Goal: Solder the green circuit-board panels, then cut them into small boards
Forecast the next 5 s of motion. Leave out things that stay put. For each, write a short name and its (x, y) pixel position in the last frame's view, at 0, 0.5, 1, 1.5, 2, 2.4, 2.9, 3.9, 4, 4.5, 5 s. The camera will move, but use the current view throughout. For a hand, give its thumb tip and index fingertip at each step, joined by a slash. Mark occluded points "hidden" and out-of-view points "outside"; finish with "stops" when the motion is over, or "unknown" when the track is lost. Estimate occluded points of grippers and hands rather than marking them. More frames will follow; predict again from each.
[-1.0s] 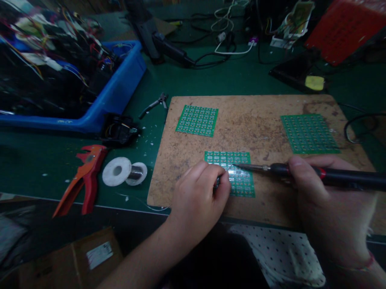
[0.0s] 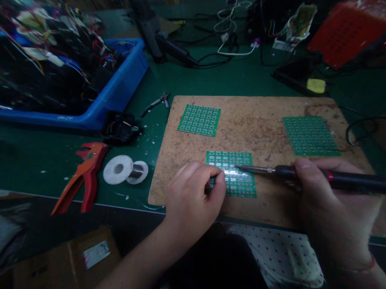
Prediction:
black and red soldering iron: (326, 177) (318, 176) (317, 175) (316, 176) (329, 177) (331, 178) (328, 176) (319, 176) stops
thin solder wire: (225, 170) (226, 169) (227, 169) (228, 168) (205, 169) (207, 165) (221, 169) (224, 175) stops
left hand: (220, 175)/(219, 180) (222, 174)/(221, 179) (223, 174)/(222, 178) (224, 174)/(222, 178) (205, 177)/(207, 169) (202, 171)/(204, 166) (214, 173)/(212, 183) (221, 180)/(221, 187) (221, 181)/(221, 187) (222, 181)/(221, 189) (221, 183)/(222, 190)
right hand: (297, 159)/(299, 169) (289, 162)/(292, 169) (287, 162)/(290, 169) (287, 163)/(290, 169) (299, 160)/(299, 169) (302, 159)/(301, 168) (301, 161)/(302, 168) (290, 162)/(292, 169) stops

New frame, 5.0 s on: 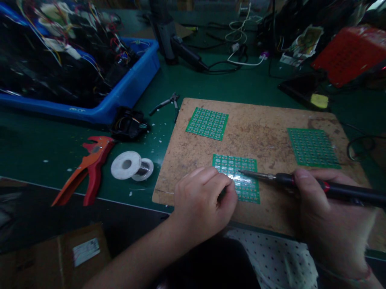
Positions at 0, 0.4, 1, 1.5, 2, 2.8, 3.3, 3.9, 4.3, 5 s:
black and red soldering iron: (323, 187) (328, 187) (325, 187) (326, 187) (331, 188) (327, 187) (335, 189) (333, 196) (327, 194) (325, 193)
thin solder wire: (233, 179) (234, 179) (235, 178) (236, 178) (237, 177) (238, 175) (240, 171) (227, 185) (230, 184) (230, 183)
left hand: (228, 186)/(228, 193) (229, 184)/(229, 191) (229, 184)/(230, 190) (232, 184)/(230, 189) (233, 183)/(233, 186) (234, 180)/(233, 182) (233, 179)/(236, 176) (223, 190)/(222, 194) (226, 188)/(225, 193) (226, 187)/(224, 192)
right hand: (297, 171)/(298, 179) (300, 170)/(302, 178) (297, 171)/(299, 179) (296, 170)/(298, 178) (304, 171)/(303, 178) (300, 170)/(300, 179) (309, 171)/(307, 180) (303, 177)/(306, 187) (298, 176)/(300, 186) (295, 175)/(298, 186)

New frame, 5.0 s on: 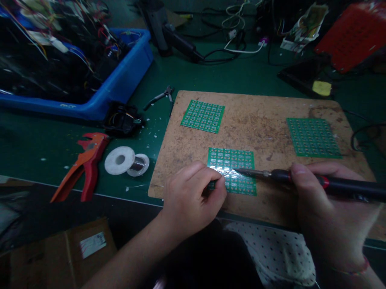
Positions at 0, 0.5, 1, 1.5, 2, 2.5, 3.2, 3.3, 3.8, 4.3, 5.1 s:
black and red soldering iron: (323, 182) (330, 182) (325, 181) (324, 181) (330, 181) (327, 182) (327, 182) (332, 182) (333, 182) (329, 181) (329, 182)
thin solder wire: (224, 175) (223, 173) (226, 174) (227, 173) (228, 172) (229, 172) (230, 171) (230, 170) (228, 179) (231, 179) (232, 177)
left hand: (221, 180)/(219, 185) (218, 177)/(216, 184) (222, 177)/(220, 183) (223, 178)/(222, 183) (223, 177)/(223, 182) (225, 177)/(225, 181) (226, 177)/(226, 181) (226, 177)/(227, 179) (224, 183)/(224, 188) (227, 185)/(225, 190) (229, 185)/(226, 189)
right hand: (292, 165)/(295, 176) (299, 165)/(301, 176) (294, 164)/(296, 174) (295, 165)/(297, 175) (300, 164)/(303, 175) (298, 165)/(299, 175) (298, 165)/(301, 177) (302, 165)/(304, 175) (302, 164)/(304, 176) (300, 164)/(302, 175) (300, 165)/(301, 175)

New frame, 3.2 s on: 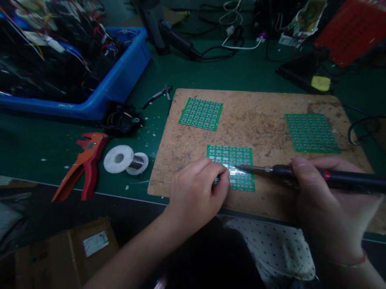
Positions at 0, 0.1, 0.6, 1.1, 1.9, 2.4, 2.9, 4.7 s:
black and red soldering iron: (324, 176) (329, 176) (330, 176) (326, 175) (326, 176) (334, 181) (322, 179) (331, 179)
thin solder wire: (229, 168) (228, 166) (226, 175) (229, 175) (230, 174) (220, 174) (224, 173) (291, 224)
left hand: (225, 174)/(224, 177) (224, 173)/(225, 176) (222, 179)/(222, 184) (225, 181)/(224, 187) (227, 181)/(225, 186) (217, 177)/(217, 182) (222, 178)/(219, 183) (295, 245)/(279, 229)
right hand: (296, 160)/(298, 172) (300, 160)/(302, 170) (299, 159)/(302, 171) (297, 159)/(299, 170) (297, 159)/(299, 170) (300, 162)/(304, 175) (294, 163)/(297, 175) (313, 164)/(316, 171)

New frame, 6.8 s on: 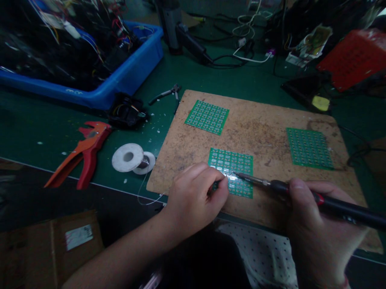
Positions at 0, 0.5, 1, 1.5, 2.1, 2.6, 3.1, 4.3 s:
black and red soldering iron: (317, 199) (319, 199) (321, 199) (319, 199) (329, 202) (321, 200) (321, 199) (325, 206)
thin solder wire: (227, 177) (227, 176) (230, 176) (230, 175) (231, 174) (232, 175) (232, 175) (221, 185)
left hand: (222, 180)/(221, 186) (223, 180)/(221, 188) (224, 180)/(224, 186) (225, 179)/(223, 185) (226, 180)/(225, 185) (227, 180)/(226, 183) (229, 180)/(227, 182) (217, 189)/(215, 195)
right hand: (290, 180)/(292, 190) (295, 180)/(297, 191) (294, 181)/(296, 193) (294, 182)/(297, 193) (302, 181)/(303, 192) (296, 181)/(297, 192) (297, 181)/(297, 193) (298, 185)/(300, 197)

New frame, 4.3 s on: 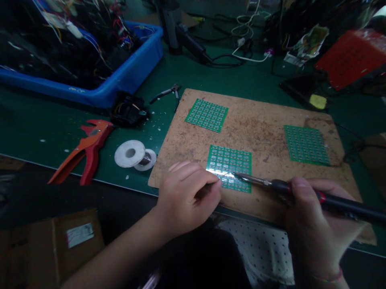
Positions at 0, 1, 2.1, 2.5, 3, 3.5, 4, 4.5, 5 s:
thin solder wire: (221, 179) (224, 180) (227, 178) (228, 179) (229, 179) (222, 171) (224, 180) stops
left hand: (217, 183)/(214, 189) (220, 184)/(217, 190) (223, 182)/(220, 187) (224, 184)/(221, 188) (225, 184)/(221, 188) (214, 184)/(218, 176) (221, 188)/(220, 191) stops

